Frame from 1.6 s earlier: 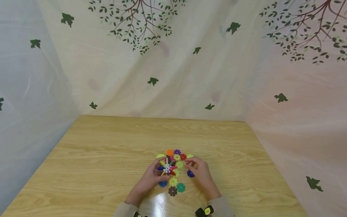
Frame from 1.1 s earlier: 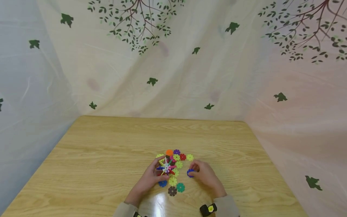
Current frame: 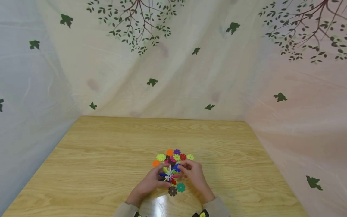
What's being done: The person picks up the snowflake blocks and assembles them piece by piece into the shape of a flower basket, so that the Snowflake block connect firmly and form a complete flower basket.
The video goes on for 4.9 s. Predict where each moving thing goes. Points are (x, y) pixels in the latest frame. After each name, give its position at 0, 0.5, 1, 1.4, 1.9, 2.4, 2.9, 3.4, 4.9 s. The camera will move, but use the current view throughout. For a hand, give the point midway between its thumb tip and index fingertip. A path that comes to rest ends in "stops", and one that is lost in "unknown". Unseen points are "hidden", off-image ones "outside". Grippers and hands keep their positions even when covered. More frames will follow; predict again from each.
multicolored snowflake block assembly with white hub: (170, 174) (170, 174) (165, 170) (164, 169) (164, 169) (163, 170) (170, 175) (163, 169) (162, 169)
dark blue snowflake block: (177, 168) (177, 167) (171, 161) (168, 158) (168, 159) (167, 160) (167, 164) (156, 161) (155, 161)
yellow snowflake block: (180, 165) (180, 165) (180, 165) (178, 164) (175, 163) (173, 165) (174, 164) (165, 159) (164, 159)
left hand: (172, 174) (172, 173) (168, 168) (166, 166) (166, 167) (165, 168) (169, 169) (163, 168) (162, 168)
right hand: (179, 166) (180, 165) (180, 164) (180, 161) (175, 161) (174, 163) (175, 160) (179, 158) (173, 159)

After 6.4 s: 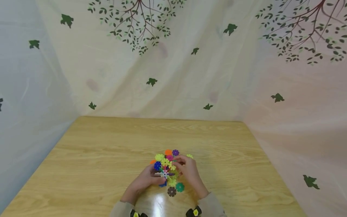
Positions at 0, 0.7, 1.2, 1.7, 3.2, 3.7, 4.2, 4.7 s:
dark blue snowflake block: (158, 166) (152, 168) (153, 168) (153, 169) (153, 172) (158, 182) (157, 180) (156, 179)
yellow snowflake block: (165, 162) (157, 161) (157, 160) (158, 161) (157, 163) (157, 173) (154, 171) (153, 170)
yellow snowflake block: (172, 166) (165, 159) (165, 159) (165, 159) (164, 159) (161, 166) (158, 164) (157, 163)
yellow snowflake block: (174, 174) (174, 174) (175, 174) (175, 162) (171, 162) (169, 164) (166, 160) (165, 159)
right hand: (172, 161) (177, 168) (175, 175) (178, 162) (173, 162) (172, 161) (175, 165) (173, 184)

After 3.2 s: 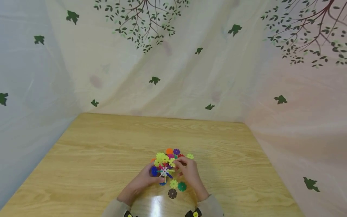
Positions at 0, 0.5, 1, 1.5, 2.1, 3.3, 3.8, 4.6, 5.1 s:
dark blue snowflake block: (154, 171) (159, 182) (158, 180) (157, 178) (157, 179) (160, 182) (160, 179) (157, 176) (158, 176)
yellow snowflake block: (158, 163) (158, 173) (155, 171) (154, 170) (155, 171) (159, 172) (159, 169) (155, 167) (155, 167)
yellow snowflake block: (165, 159) (162, 165) (159, 164) (158, 163) (158, 164) (162, 166) (161, 162) (158, 160) (158, 160)
yellow snowflake block: (172, 162) (170, 164) (168, 160) (166, 159) (167, 161) (170, 164) (169, 161) (166, 157) (166, 157)
yellow snowflake block: (173, 184) (173, 184) (173, 184) (173, 183) (176, 164) (176, 168) (175, 167) (173, 161) (173, 161)
right hand: (174, 162) (173, 161) (176, 165) (174, 184) (178, 162) (178, 166) (176, 165) (182, 177) (184, 185)

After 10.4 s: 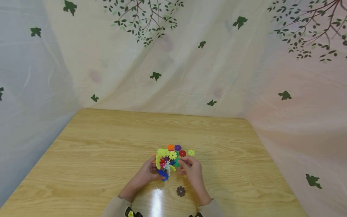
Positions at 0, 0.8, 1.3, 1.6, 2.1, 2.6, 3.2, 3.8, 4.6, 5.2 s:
multicolored snowflake block assembly with white hub: (166, 164) (172, 171) (170, 173) (169, 172) (164, 164) (163, 163) (164, 166) (165, 168) (164, 165) (164, 164)
dark blue snowflake block: (162, 174) (176, 182) (177, 183) (176, 183) (171, 173) (171, 172) (171, 176) (172, 178) (171, 174) (172, 172)
yellow snowflake block: (158, 165) (168, 179) (168, 183) (167, 183) (163, 174) (163, 173) (163, 177) (164, 179) (163, 176) (163, 174)
yellow snowflake block: (159, 157) (162, 173) (161, 178) (160, 177) (156, 170) (155, 169) (156, 172) (157, 173) (156, 171) (156, 170)
yellow snowflake block: (165, 153) (164, 164) (160, 169) (159, 168) (153, 162) (153, 161) (155, 163) (156, 164) (155, 162) (154, 162)
yellow snowflake block: (172, 155) (170, 159) (165, 162) (164, 161) (158, 155) (157, 154) (159, 157) (161, 158) (159, 155) (158, 155)
green snowflake block: (177, 163) (178, 161) (173, 162) (173, 161) (166, 154) (166, 152) (167, 156) (169, 158) (167, 154) (166, 153)
brown snowflake block: (181, 191) (181, 191) (181, 191) (181, 191) (180, 191) (181, 165) (175, 161) (176, 162) (173, 159) (173, 158)
yellow snowflake block: (191, 153) (191, 153) (191, 153) (191, 153) (191, 153) (191, 153) (191, 153) (191, 153) (191, 152) (181, 155)
right hand: (180, 159) (180, 156) (174, 157) (175, 156) (179, 188) (182, 164) (176, 158) (175, 159) (192, 153) (185, 153)

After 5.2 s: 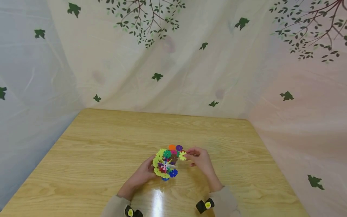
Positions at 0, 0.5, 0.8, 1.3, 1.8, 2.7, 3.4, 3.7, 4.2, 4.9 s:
multicolored snowflake block assembly with white hub: (165, 165) (166, 166) (166, 166) (167, 166) (166, 166) (170, 162) stops
dark blue snowflake block: (173, 173) (174, 173) (174, 173) (175, 174) (173, 175) (177, 169) stops
yellow snowflake block: (165, 175) (167, 176) (167, 176) (167, 177) (165, 177) (170, 172) (169, 171) stops
yellow snowflake block: (158, 171) (159, 173) (159, 174) (160, 174) (158, 173) (162, 169) (163, 167) stops
yellow snowflake block: (159, 156) (159, 157) (159, 157) (160, 158) (160, 157) (163, 154) (164, 152) (164, 151) (166, 154) (166, 154)
yellow snowflake block: (183, 156) (179, 164) (178, 164) (178, 166) (176, 167) (179, 162) (180, 160) (179, 160) (181, 164) (181, 164)
right hand: (186, 154) (181, 161) (181, 163) (181, 165) (179, 167) (183, 160) (183, 160) (183, 158) stops

